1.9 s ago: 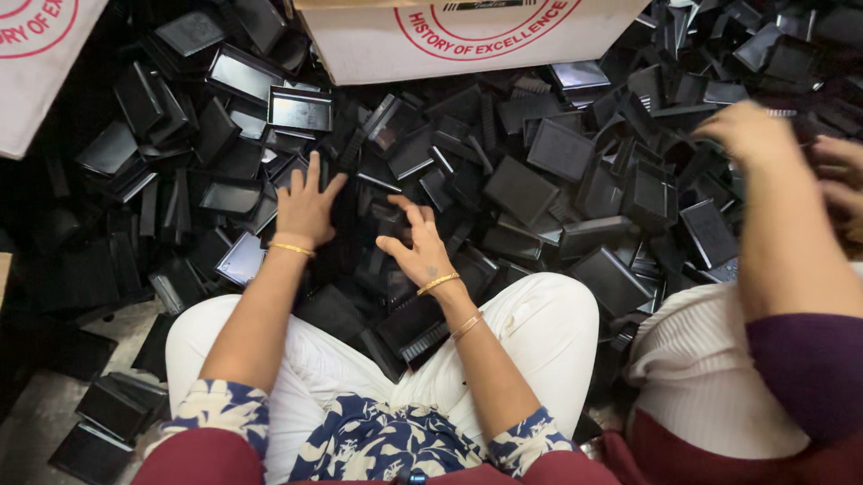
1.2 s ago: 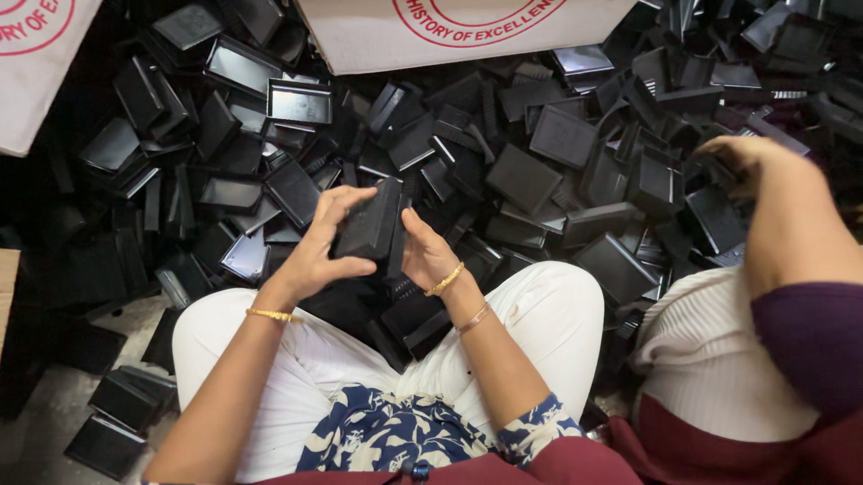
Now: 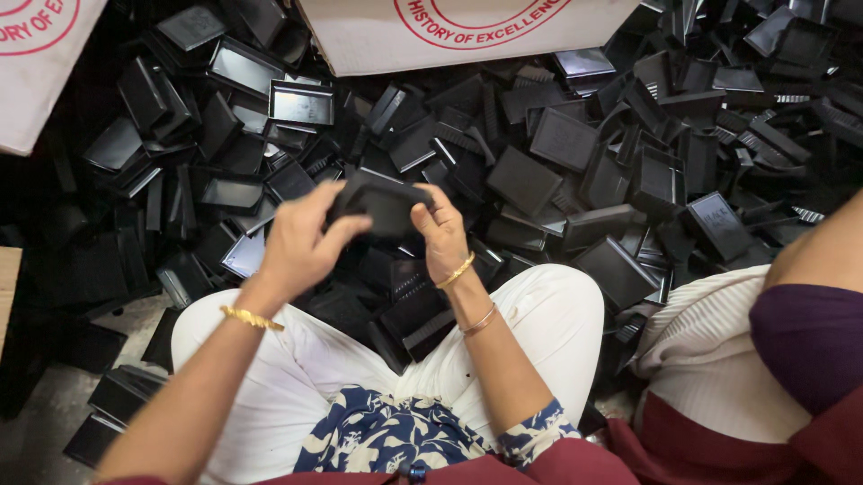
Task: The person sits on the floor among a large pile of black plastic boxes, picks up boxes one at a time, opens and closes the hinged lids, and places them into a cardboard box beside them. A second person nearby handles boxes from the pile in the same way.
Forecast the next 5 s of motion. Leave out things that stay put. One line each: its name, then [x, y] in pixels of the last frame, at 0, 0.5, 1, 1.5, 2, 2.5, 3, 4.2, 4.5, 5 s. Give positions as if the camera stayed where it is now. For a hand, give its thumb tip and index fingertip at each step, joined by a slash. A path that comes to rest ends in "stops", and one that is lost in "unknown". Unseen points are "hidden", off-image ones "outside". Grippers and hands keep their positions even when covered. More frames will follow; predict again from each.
black plastic box lid: hidden [306, 205] [295, 172] [238, 293] [314, 259] [334, 245] hidden hidden hidden hidden
black plastic box base: hidden hidden hidden [372, 245] [344, 260] [340, 239] hidden hidden hidden hidden
black plastic box base: hidden hidden hidden hidden hidden hidden [374, 165] [404, 217] [399, 204] [388, 186]
left hand: [367, 216]/[358, 187] [340, 71]/[324, 72] [298, 183]/[289, 170] [253, 315]/[228, 276] [331, 292]/[321, 249] [314, 263]/[297, 237] outside [395, 203]/[372, 175] [399, 228]/[384, 185] [361, 211]/[353, 181]
right hand: [411, 206]/[405, 190] [373, 244]/[380, 198] [334, 285]/[342, 253] [356, 260]/[363, 215] [356, 283]/[342, 208] [356, 249]/[354, 220] [365, 191]/[363, 153] [420, 199]/[404, 170] [415, 198]/[414, 156] [411, 192]/[405, 172]

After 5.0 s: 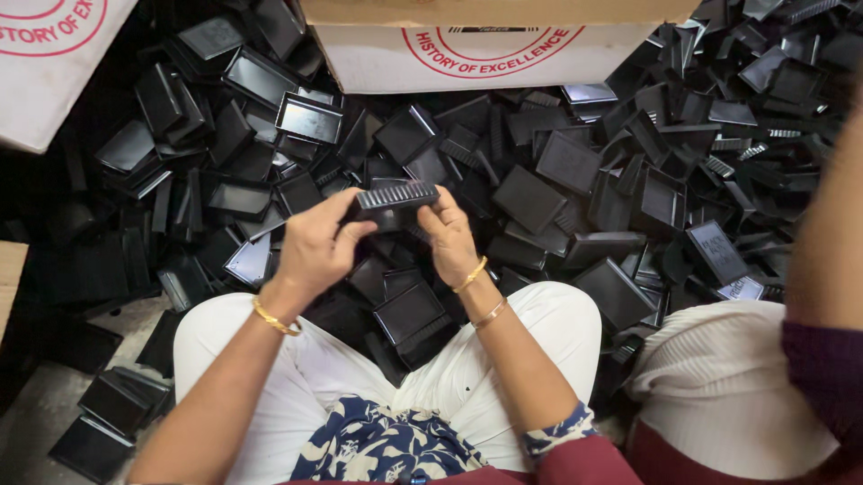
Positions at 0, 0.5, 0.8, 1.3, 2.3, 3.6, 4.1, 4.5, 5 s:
black plastic box lid: [406, 135] [406, 135] [406, 135] [362, 150] [361, 220] hidden hidden hidden hidden
black plastic box base: hidden hidden hidden [455, 170] [381, 208] hidden hidden hidden hidden
black plastic box lid: hidden [387, 202] [387, 202] [387, 202] [387, 202] [387, 202] [364, 203] [371, 215] [250, 205]
left hand: [370, 222]/[364, 192] outside [397, 137]/[379, 116] [345, 158]/[341, 146] [385, 259]/[359, 191] unknown
right hand: [418, 205]/[413, 185] [457, 216]/[466, 175] [444, 206]/[476, 199] [440, 186]/[449, 166] [385, 250]/[389, 176] [376, 212]/[410, 172] [372, 216]/[403, 187] [396, 204]/[424, 162] [430, 183]/[443, 157]

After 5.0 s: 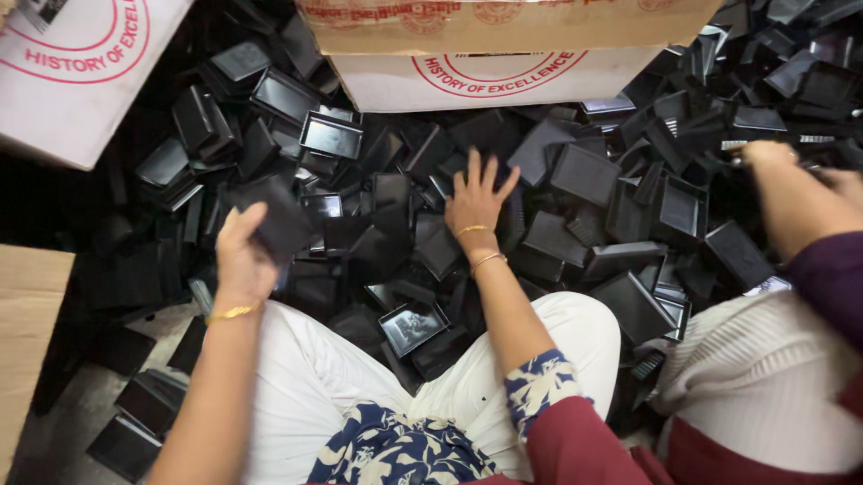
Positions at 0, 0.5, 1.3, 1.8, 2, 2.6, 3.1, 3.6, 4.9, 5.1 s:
black plastic box lid: [276, 218] [297, 245] [367, 237] [376, 241] [347, 96] hidden hidden hidden hidden hidden
black plastic box base: hidden [448, 188] [392, 221] [379, 230] [344, 106] hidden hidden hidden hidden hidden
black plastic box lid: hidden hidden hidden hidden hidden [361, 223] [382, 254] [377, 230] hidden hidden
black plastic box base: hidden hidden hidden hidden hidden [433, 213] [424, 241] [405, 213] hidden hidden
left hand: [262, 204]/[267, 198] [274, 237]/[288, 225] [388, 274]/[374, 232] [363, 255]/[353, 220] [308, 147]/[318, 109] [367, 237]/[358, 224] [366, 231]/[376, 210] [400, 248]/[377, 204] unknown
right hand: [447, 195]/[460, 169] [437, 210]/[450, 170] [390, 280]/[390, 188] [395, 236]/[402, 208] [410, 218]/[424, 169] [430, 236]/[434, 206] [425, 274]/[415, 204] [410, 258]/[409, 184] [373, 254]/[383, 204] [377, 254]/[380, 201]

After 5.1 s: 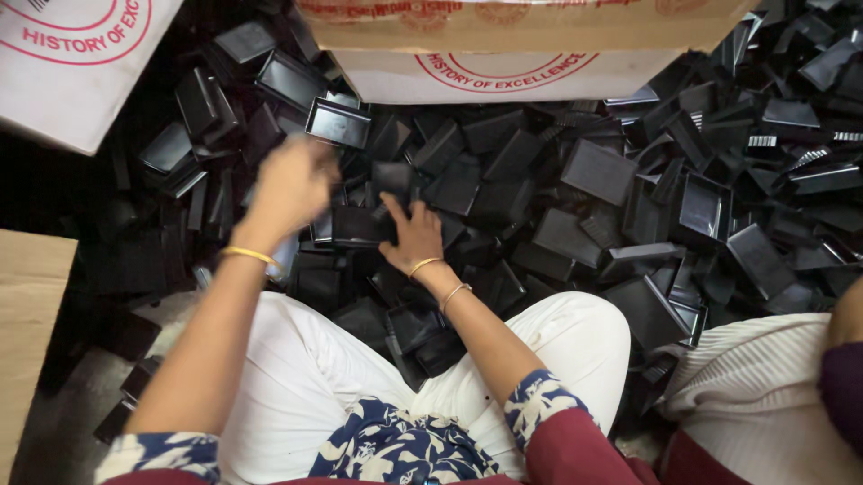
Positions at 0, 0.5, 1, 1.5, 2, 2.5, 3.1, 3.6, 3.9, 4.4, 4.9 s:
black plastic box lid: hidden [302, 187] [363, 185] [371, 211] [398, 234] [397, 234] [403, 230] hidden hidden hidden hidden
black plastic box base: hidden [467, 194] [405, 242] [423, 236] [419, 230] [417, 237] [406, 221] hidden hidden hidden hidden
black plastic box base: hidden hidden hidden hidden hidden hidden [436, 257] [429, 246] [406, 245] [438, 221] [436, 214]
black plastic box lid: hidden hidden hidden hidden [286, 217] [286, 217] [286, 217] [286, 217] [286, 217] [290, 206] [411, 227]
left hand: [331, 169]/[323, 145] [301, 211]/[314, 164] [361, 211]/[341, 159] [362, 205]/[373, 171] [411, 276]/[412, 221] [405, 284]/[409, 230] [382, 239]/[376, 206] unknown
right hand: [384, 245]/[388, 190] [455, 218]/[477, 166] [430, 230]/[426, 200] [438, 244]/[438, 186] [432, 252]/[436, 188] [428, 259]/[431, 190] [420, 233]/[429, 205] [414, 274]/[418, 226] [403, 269]/[399, 219] [461, 210]/[463, 175] [428, 230]/[445, 195]

